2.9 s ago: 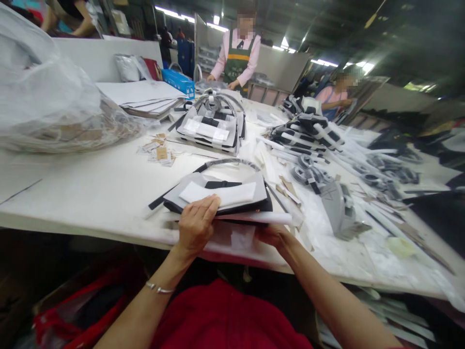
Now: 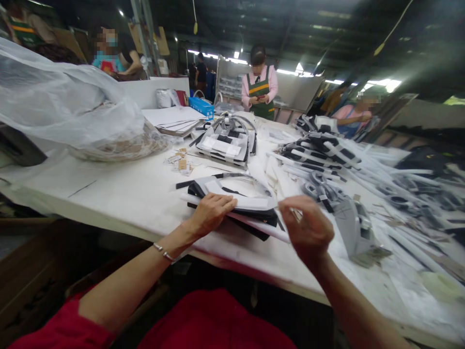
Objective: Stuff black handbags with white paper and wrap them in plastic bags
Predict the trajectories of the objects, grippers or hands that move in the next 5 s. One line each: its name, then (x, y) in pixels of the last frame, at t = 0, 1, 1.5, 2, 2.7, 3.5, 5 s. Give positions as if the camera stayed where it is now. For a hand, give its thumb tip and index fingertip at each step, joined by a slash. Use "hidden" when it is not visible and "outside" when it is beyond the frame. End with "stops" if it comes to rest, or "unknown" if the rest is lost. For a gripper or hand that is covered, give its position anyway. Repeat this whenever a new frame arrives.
black handbag with white foam padding: (234, 202) (243, 207) (236, 214) (234, 212) (234, 218) stops
translucent white paper strip: hidden (252, 273) (265, 216) (254, 232) (250, 206) (260, 206) (260, 222)
left hand: (226, 208)/(238, 202) (229, 213)/(245, 207) (228, 237)/(240, 226) (249, 230)/(242, 231) (254, 229)/(251, 228) (253, 227)/(265, 222) (253, 229)/(260, 226)
right hand: (280, 209)/(278, 203) (269, 290)/(258, 271) (270, 216)/(264, 216) (254, 243)/(250, 244) (248, 201)/(251, 191) (250, 192)/(251, 184) (258, 237)/(253, 240)

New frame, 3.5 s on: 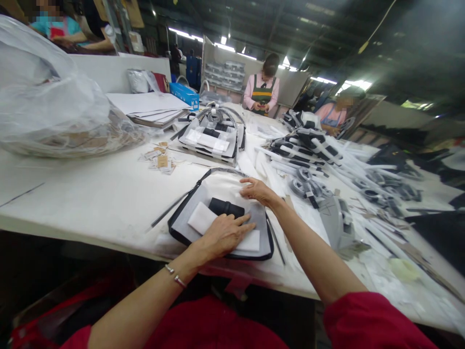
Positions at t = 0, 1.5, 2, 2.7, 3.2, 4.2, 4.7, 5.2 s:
translucent white paper strip: (251, 209) (252, 227) (251, 228) (250, 231) (253, 229) (253, 235) (246, 293) (254, 305)
left hand: (244, 232)/(255, 225) (244, 235)/(250, 230) (243, 234)/(244, 236) (244, 236)/(244, 238) (243, 239)/(246, 240) (243, 262)/(250, 261) (244, 262)/(249, 260) (248, 266)/(253, 261)
right hand: (239, 194)/(240, 184) (250, 246)/(244, 249) (250, 214)/(243, 208) (252, 254)/(250, 239) (253, 251)/(246, 253) (267, 297)/(256, 293) (256, 284)/(244, 278) (260, 293)/(250, 292)

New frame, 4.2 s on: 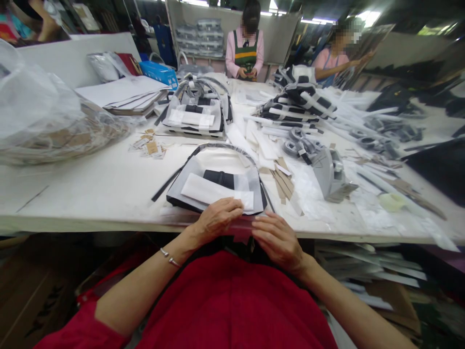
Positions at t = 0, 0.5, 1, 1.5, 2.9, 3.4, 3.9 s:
translucent white paper strip: (243, 194) (242, 239) (249, 245) (247, 215) (242, 192) stops
left hand: (237, 217)/(243, 215) (238, 217)/(243, 214) (242, 219)/(246, 215) (243, 216)/(242, 214) (249, 215)/(248, 204) (245, 211)/(249, 203) (245, 211)/(249, 203)
right hand: (258, 238)/(249, 235) (250, 231)/(240, 229) (252, 235)/(244, 236) (254, 212)/(245, 212) (241, 188)/(245, 190) (364, 169)/(362, 173) unknown

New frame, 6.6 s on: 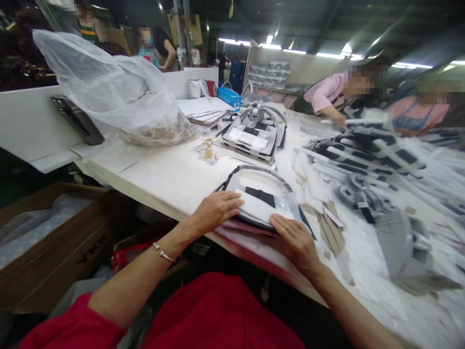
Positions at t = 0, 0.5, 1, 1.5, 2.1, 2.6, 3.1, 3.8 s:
translucent white paper strip: (282, 209) (283, 213) (284, 215) (286, 216) (288, 217) (297, 216) (294, 218) (289, 210)
left hand: (237, 209)/(243, 201) (232, 214)/(235, 206) (219, 221)/(228, 213) (224, 216)/(234, 210) (229, 215)/(237, 210) (232, 214)/(248, 208) (234, 217)/(245, 211) (230, 216)/(240, 204)
right hand: (276, 232)/(268, 219) (242, 222)/(237, 209) (241, 224)/(237, 211) (239, 223)/(235, 211) (233, 229)/(237, 209) (246, 214)/(244, 206) (245, 220)/(245, 212) (331, 293)/(331, 274)

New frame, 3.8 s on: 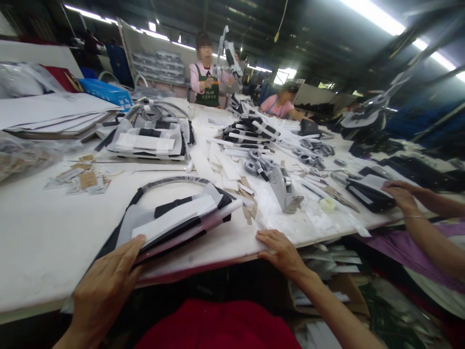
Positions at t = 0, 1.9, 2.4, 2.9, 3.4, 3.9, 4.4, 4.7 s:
translucent white paper strip: (207, 208) hidden hidden hidden (199, 208) stops
translucent white paper strip: hidden hidden (275, 211) (273, 209) (273, 207) (274, 206) (266, 208) (260, 217)
right hand: (260, 252)/(255, 239) (275, 198)/(274, 199) (288, 224)/(287, 224) (282, 217)/(281, 219) (284, 220)/(282, 220) (278, 214)/(277, 218) (274, 214)/(271, 216) (271, 223)/(267, 225)

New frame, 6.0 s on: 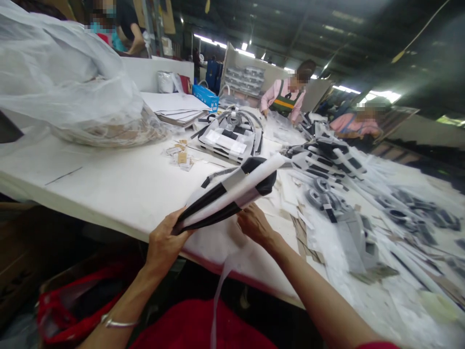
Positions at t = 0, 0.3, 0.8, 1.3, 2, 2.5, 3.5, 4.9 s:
black handbag with white foam padding: (227, 194) (213, 172) (207, 172) (209, 172) (247, 223) (250, 222) (257, 224) (255, 221)
translucent white paper strip: (240, 187) (211, 168) (206, 167) (205, 167) (284, 228) hidden hidden hidden
translucent white paper strip: (224, 273) (226, 266) (230, 264) (250, 265) (255, 296) (252, 290) (256, 295) (257, 294)
left hand: (193, 223)/(187, 209) (186, 219)/(176, 208) (187, 217)/(175, 210) (188, 218)/(176, 210) (223, 244)/(231, 232) (236, 248)/(245, 234) (241, 247)/(248, 234) (240, 246)/(248, 233)
right hand: (244, 217)/(233, 215) (240, 205)/(227, 205) (228, 217)/(219, 211) (240, 211)/(244, 196) (243, 236)/(236, 232) (232, 194)/(236, 192) (244, 197)/(247, 194) (234, 181)/(237, 186)

